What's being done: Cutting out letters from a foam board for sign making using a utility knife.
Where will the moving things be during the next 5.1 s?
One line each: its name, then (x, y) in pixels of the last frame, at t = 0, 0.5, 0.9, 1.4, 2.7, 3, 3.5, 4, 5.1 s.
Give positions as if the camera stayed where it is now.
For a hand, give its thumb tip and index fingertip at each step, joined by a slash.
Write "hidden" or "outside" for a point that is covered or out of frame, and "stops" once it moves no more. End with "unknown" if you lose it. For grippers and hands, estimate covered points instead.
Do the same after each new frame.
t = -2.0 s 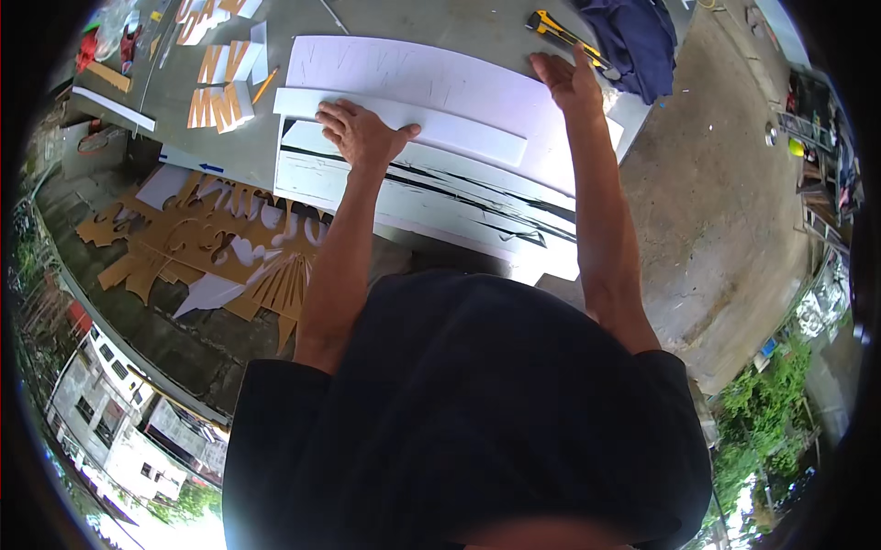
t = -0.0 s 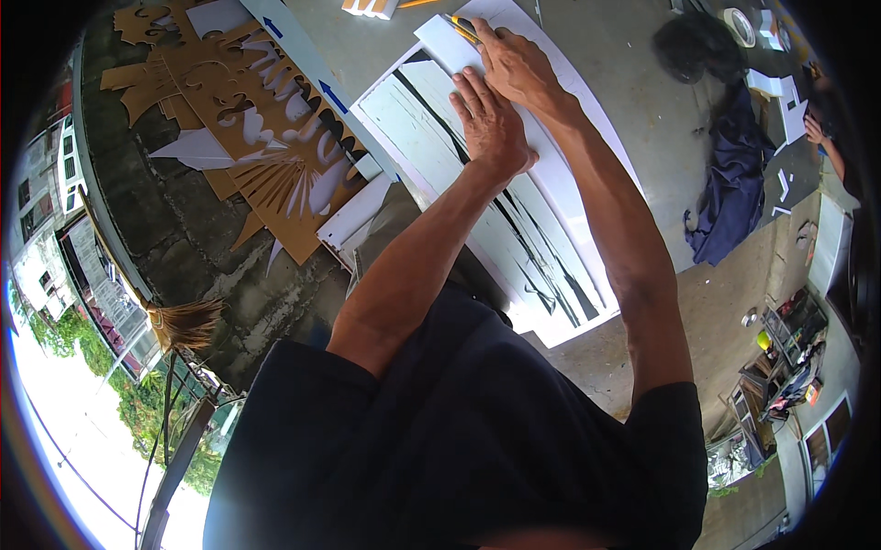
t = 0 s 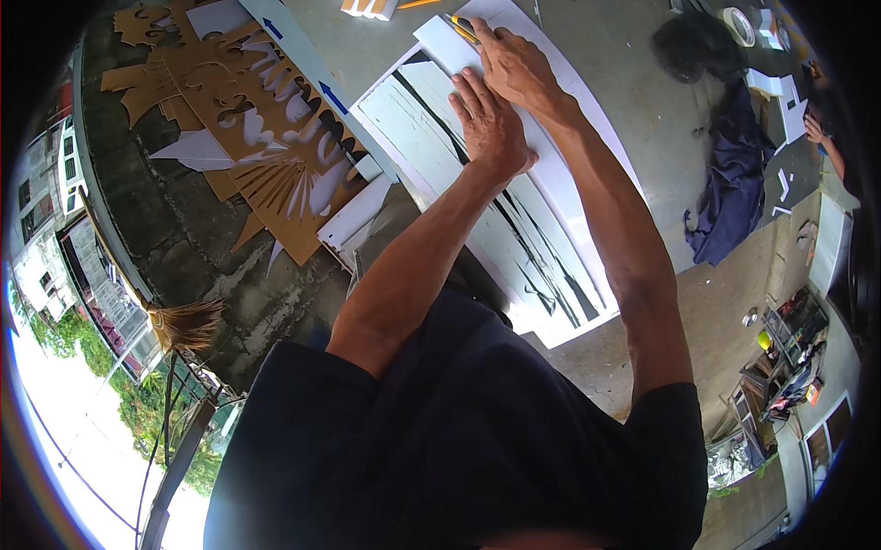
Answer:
yellow and black utility knife: (469, 34) (464, 36) (481, 53) (523, 101) (593, 208) (597, 219) (605, 220) (619, 233) (559, 190)
long white straightedge strip: (516, 144) (512, 145) (504, 135) (503, 131) hidden (514, 141) (517, 141) (520, 137) (501, 144)
right hand: (481, 50)/(477, 20) (470, 62)/(470, 26) (490, 82)/(489, 50) (533, 138)/(534, 102) (602, 241)/(604, 207) (607, 253)/(609, 221) (610, 239)/(615, 213) (615, 253)/(627, 241) (550, 209)/(572, 199)

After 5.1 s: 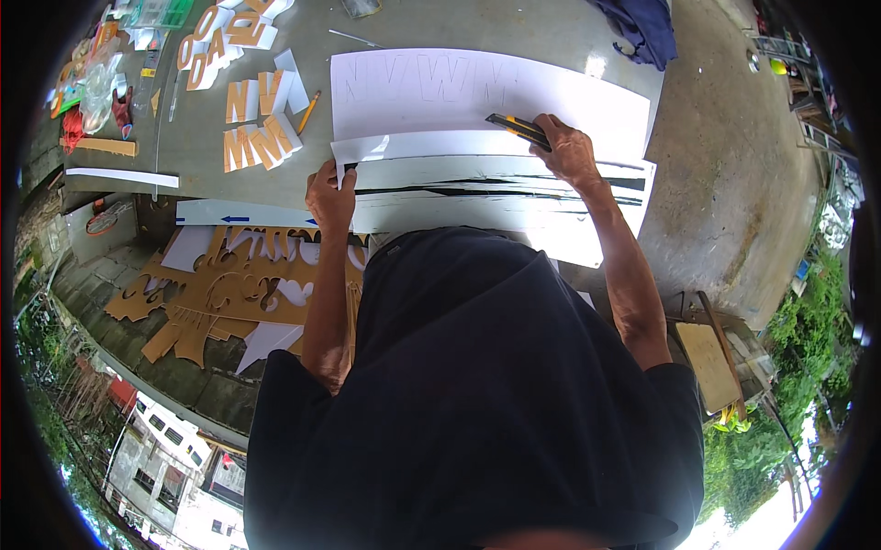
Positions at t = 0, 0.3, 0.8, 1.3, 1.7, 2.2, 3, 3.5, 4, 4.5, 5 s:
yellow and black utility knife: (523, 129) (562, 119) (569, 159) (511, 187) (525, 193) (540, 170) (537, 87) (533, 100) (527, 126) (523, 140) (522, 141)
long white straightedge strip: (454, 143) (463, 97) (520, 86) (484, 129) (493, 133) (491, 131) (498, 137) stops
left hand: (351, 174)/(336, 162) (362, 169)/(348, 151) (463, 128)/(460, 92) (506, 134)/(511, 76) (507, 137)/(516, 79) (510, 139)/(517, 78) (512, 143)/(519, 79) (506, 135)/(522, 81) stops
right hand: (532, 148)/(537, 126) (555, 142)/(570, 125) (547, 175)/(563, 173) (495, 200)/(514, 199) (505, 201)/(522, 209) (531, 181)/(534, 180) (532, 108)/(549, 89) (530, 124)/(543, 104) (522, 153)/(537, 131) (518, 167)/(535, 144) (515, 170)/(536, 146)

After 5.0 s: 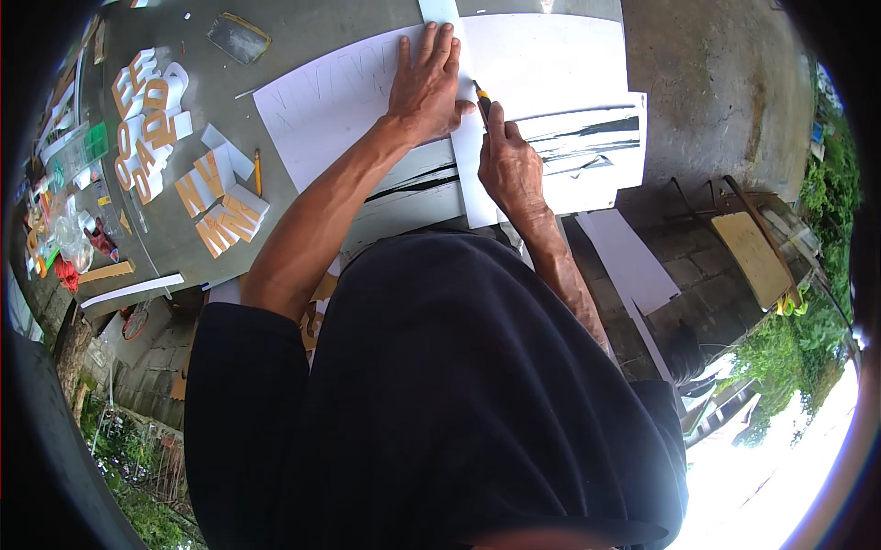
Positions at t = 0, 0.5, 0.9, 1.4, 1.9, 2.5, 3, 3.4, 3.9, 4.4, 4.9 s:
yellow and black utility knife: (485, 106) (518, 105) (505, 145) (498, 56) (521, 114) (484, 175) (558, 16) (630, 76) (649, 137) (669, 118) (744, 109)
long white straightedge strip: (463, 94) (464, 95) (444, 118) (440, 122) (434, 115) (423, 89) outside outside stops
large white foam board with penciled letters: (446, 91) (446, 91) (446, 91) (446, 91) (446, 91) (446, 91) (446, 91) (443, 80) (461, 94) (457, 54) (484, 71)
white backing board with black streaks: (489, 166) (489, 166) (489, 166) (489, 166) (489, 166) (480, 164) (476, 178) (481, 183) stops
left hand: (468, 99)/(453, 37) (465, 101)/(449, 38) (436, 119)/(420, 76) (438, 75)/(429, 37) (433, 78)/(433, 43) (425, 196)/(410, 144) (364, 183)/(336, 161) (320, 166)/(286, 158) (275, 150)/(284, 152) (191, 116)/(199, 112) (127, 139)/(138, 125)
right hand: (489, 141)/(502, 106) (511, 133)/(524, 107) (479, 167)/(504, 161) (489, 75)/(502, 75) (509, 130)/(526, 125) (474, 194)/(502, 167) (550, 42)/(565, 29) (613, 92)/(629, 81) (634, 132)/(640, 135) (656, 111)/(657, 109) (732, 100)/(730, 99)

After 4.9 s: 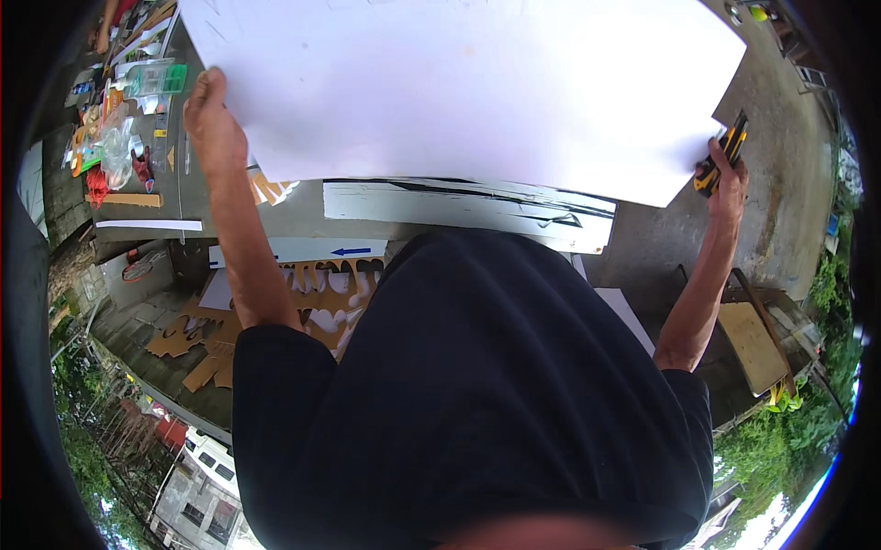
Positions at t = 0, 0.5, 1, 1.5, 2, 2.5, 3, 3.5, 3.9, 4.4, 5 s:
yellow and black utility knife: (724, 151) (678, 222) (710, 207) (720, 184) (718, 215) (651, 211) (736, 193) (757, 169) (757, 160) (673, 197) (646, 215)
large white foam board with penciled letters: (468, 82) (519, 177) (545, 176) (550, 154) (538, 164) (480, 170) (557, 153) (577, 142) (569, 132) (499, 152) (474, 178)
white backing board with black streaks: (471, 205) (471, 205) (373, 187) (362, 173) (329, 174) (329, 174) (329, 174) (369, 153) (359, 127) (327, 122) hidden
left hand: (215, 76)/(225, 71) (386, 203)/(372, 175) (400, 220)/(366, 197) (407, 202)/(361, 175) (399, 195)/(379, 190) (350, 204)/(329, 200) (400, 200)/(373, 184) (425, 183)/(390, 156) (414, 158)/(386, 131) (373, 161)/(354, 153) (389, 146)/(334, 144)
right hand: (711, 142)/(712, 144) (667, 215)/(670, 215) (700, 201)/(703, 200) (712, 179)/(712, 175) (706, 219)/(707, 209) (639, 221)/(640, 213) (719, 189)/(720, 181) (743, 167)/(742, 161) (743, 160)/(745, 159) (662, 198)/(667, 191) (632, 222)/(635, 221)

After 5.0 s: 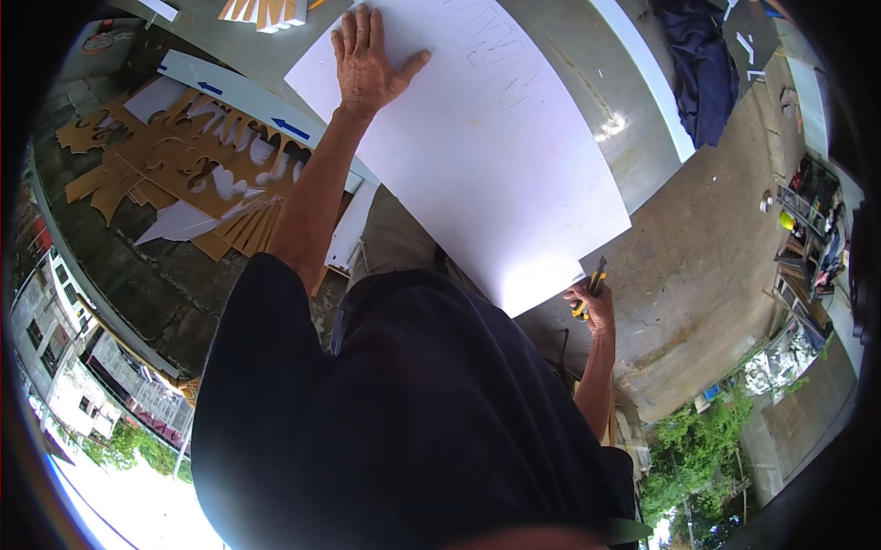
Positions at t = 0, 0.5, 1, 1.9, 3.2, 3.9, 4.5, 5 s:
yellow and black utility knife: (592, 289) (528, 80) outside outside (438, 17) (483, 63) (507, 91) (535, 130)
large white foam board with penciled letters: (475, 144) (467, 127) (479, 142) stops
left hand: (429, 54)/(381, 11) (441, 57)/(395, 12) stops
right hand: (576, 285)/(579, 286) (529, 101)/(532, 97) (428, 7)/(448, 7) (424, 9)/(443, 2) (450, 38)/(463, 27) (492, 86)/(506, 79) (514, 114)/(529, 110) (541, 152)/(552, 144)

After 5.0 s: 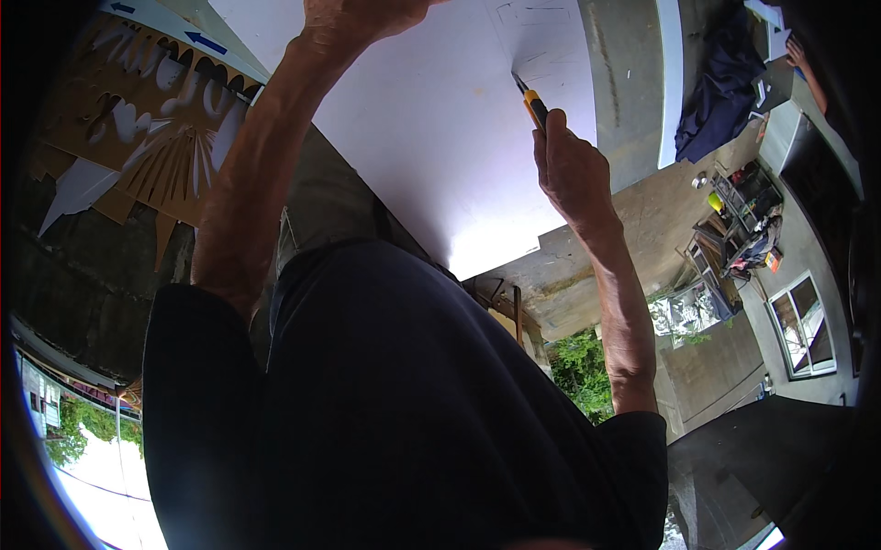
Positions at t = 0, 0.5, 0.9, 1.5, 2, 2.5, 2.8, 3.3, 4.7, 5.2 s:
yellow and black utility knife: (535, 107) (542, 131) (540, 137) (523, 126) (526, 135) (513, 142) (511, 147) (509, 200) (545, 105) (540, 111)
large white foam board with penciled letters: (443, 85) (443, 85) (443, 85) (428, 83) (437, 81) (431, 93) stops
right hand: (535, 133)/(552, 130) (540, 156)/(558, 154) (540, 159)/(555, 157) (529, 147)/(540, 146) (525, 155)/(541, 149) (515, 161)/(529, 156) (516, 168)/(529, 165) (502, 211)/(511, 216) (519, 111)/(523, 129) (514, 118)/(520, 136)

